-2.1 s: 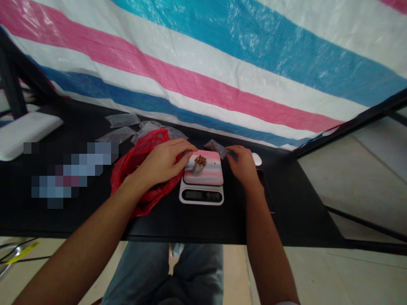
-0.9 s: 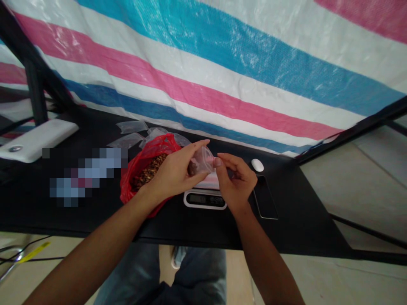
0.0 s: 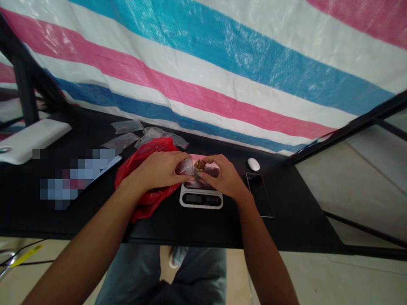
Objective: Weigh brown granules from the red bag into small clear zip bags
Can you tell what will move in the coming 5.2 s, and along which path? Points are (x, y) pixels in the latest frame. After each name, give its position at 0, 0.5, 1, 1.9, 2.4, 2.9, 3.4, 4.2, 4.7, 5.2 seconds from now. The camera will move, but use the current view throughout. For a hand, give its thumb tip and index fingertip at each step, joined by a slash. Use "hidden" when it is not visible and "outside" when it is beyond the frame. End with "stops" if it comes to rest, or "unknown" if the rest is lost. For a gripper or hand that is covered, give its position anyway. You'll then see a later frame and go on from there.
small clear zip bag: (185, 167) (186, 168) (186, 170) (196, 170) (194, 165) (187, 152) (193, 160) (201, 162) (200, 163) (201, 169)
small clear plastic cup: (199, 169) (198, 169) (200, 170) (203, 168) (206, 164) (211, 158) (211, 167) hidden hidden hidden
left hand: (193, 176)/(189, 164) (195, 177)/(189, 166) (197, 177)/(188, 169) (209, 181)/(203, 166) (207, 174)/(198, 156) (195, 155)/(190, 154) (199, 154)/(196, 155) (201, 149)/(199, 153) (199, 152)/(196, 156) (205, 161)/(204, 163)
right hand: (200, 174)/(202, 165) (198, 174)/(194, 164) (198, 175)/(191, 164) (203, 168)/(202, 162) (208, 169)/(208, 151) (210, 165)/(207, 146) (205, 168)/(206, 156) (215, 158)/(214, 162) (212, 160)/(210, 165) (208, 164)/(208, 167)

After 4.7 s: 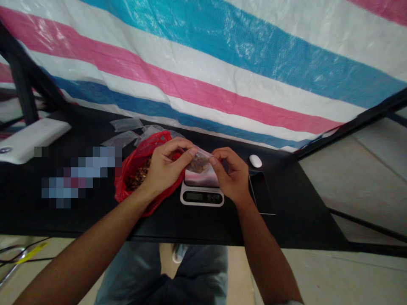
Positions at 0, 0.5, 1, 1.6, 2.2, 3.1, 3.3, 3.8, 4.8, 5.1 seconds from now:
small clear zip bag: (199, 161) (201, 168) (201, 170) (226, 145) (230, 146) stops
left hand: (198, 149)/(195, 153) (204, 159)/(204, 161) (205, 160)/(205, 162) (204, 170)/(209, 168) (211, 205)/(213, 202) (163, 173)/(168, 167) (163, 185)/(173, 171) (164, 168)/(170, 167) (196, 163)/(198, 165) (206, 159)/(209, 163)
right hand: (212, 158)/(210, 163) (208, 162)/(207, 164) (209, 163)/(209, 166) (245, 144)/(243, 147) (232, 145)/(231, 147) (225, 149)/(224, 153) (224, 150)/(222, 155) stops

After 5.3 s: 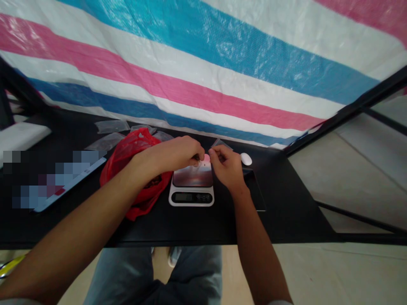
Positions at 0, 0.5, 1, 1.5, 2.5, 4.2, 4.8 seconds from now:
left hand: (195, 162)/(200, 163) (197, 164)/(203, 162) (178, 153)/(188, 158) (161, 179)/(169, 167) (151, 165)/(157, 168) (164, 179)/(157, 180) (152, 160)/(160, 164)

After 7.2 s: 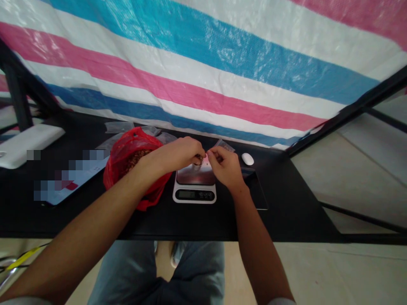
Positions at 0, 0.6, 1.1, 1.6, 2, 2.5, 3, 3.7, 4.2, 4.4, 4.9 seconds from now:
left hand: (199, 161)/(202, 166) (201, 159)/(205, 160) (198, 154)/(205, 158) (195, 155)/(209, 160) (196, 153)/(207, 156) (203, 160)/(209, 153) (199, 163)/(203, 153) (190, 161)/(190, 162) (200, 161)/(198, 163) (189, 155)/(187, 157) (154, 172)/(159, 173)
right hand: (208, 153)/(206, 157) (208, 154)/(205, 158) (209, 160)/(205, 159) (208, 168)/(206, 170) (209, 161)/(207, 161) (206, 155)/(206, 152) (204, 155)/(205, 153) (207, 152)/(206, 151) stops

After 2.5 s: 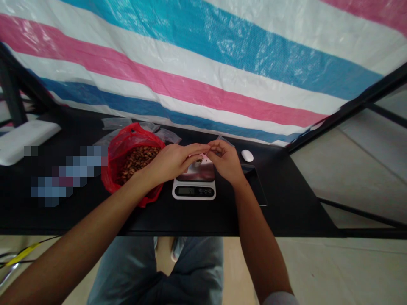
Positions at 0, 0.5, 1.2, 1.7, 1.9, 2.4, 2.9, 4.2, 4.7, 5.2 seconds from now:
left hand: (202, 157)/(209, 149) (199, 159)/(202, 149) (189, 157)/(189, 158) (199, 157)/(197, 160) (188, 151)/(186, 154) (153, 169)/(158, 170) (157, 162)/(165, 165) (199, 156)/(205, 158) (199, 154)/(206, 154) (198, 153)/(202, 149)
right hand: (205, 151)/(206, 148) (203, 151)/(204, 149) (206, 148)/(206, 147) (206, 147)/(206, 148) (207, 147)/(206, 148) (206, 148)/(205, 150) (220, 138)/(218, 144) (213, 147)/(210, 149) (206, 157)/(203, 157) (201, 150)/(202, 149)

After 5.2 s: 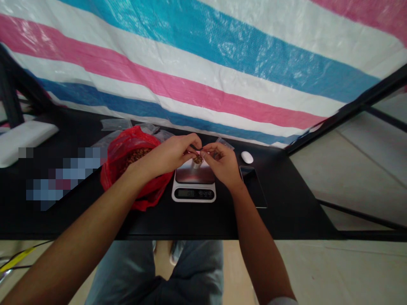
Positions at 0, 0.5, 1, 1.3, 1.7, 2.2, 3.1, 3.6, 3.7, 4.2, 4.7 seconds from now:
small clear zip bag: (165, 136) (165, 136) (165, 136) (165, 136) (165, 136) (165, 136) (174, 137) (176, 137) (177, 137) (179, 155) (178, 160)
left hand: (199, 155)/(202, 151) (187, 146)/(192, 146) (191, 154)/(199, 158) (196, 154)/(200, 151) (197, 152)/(201, 151) (198, 149)/(201, 151) (188, 140)/(196, 141) unknown
right hand: (201, 152)/(202, 151) (202, 151)/(202, 151) (208, 148)/(205, 147) (208, 149)/(205, 148) (207, 149)/(205, 148) (209, 148)/(205, 148) (209, 149)/(205, 148) (207, 152)/(204, 146) (206, 155)/(203, 145) (200, 169)/(201, 155) (198, 169)/(198, 158)

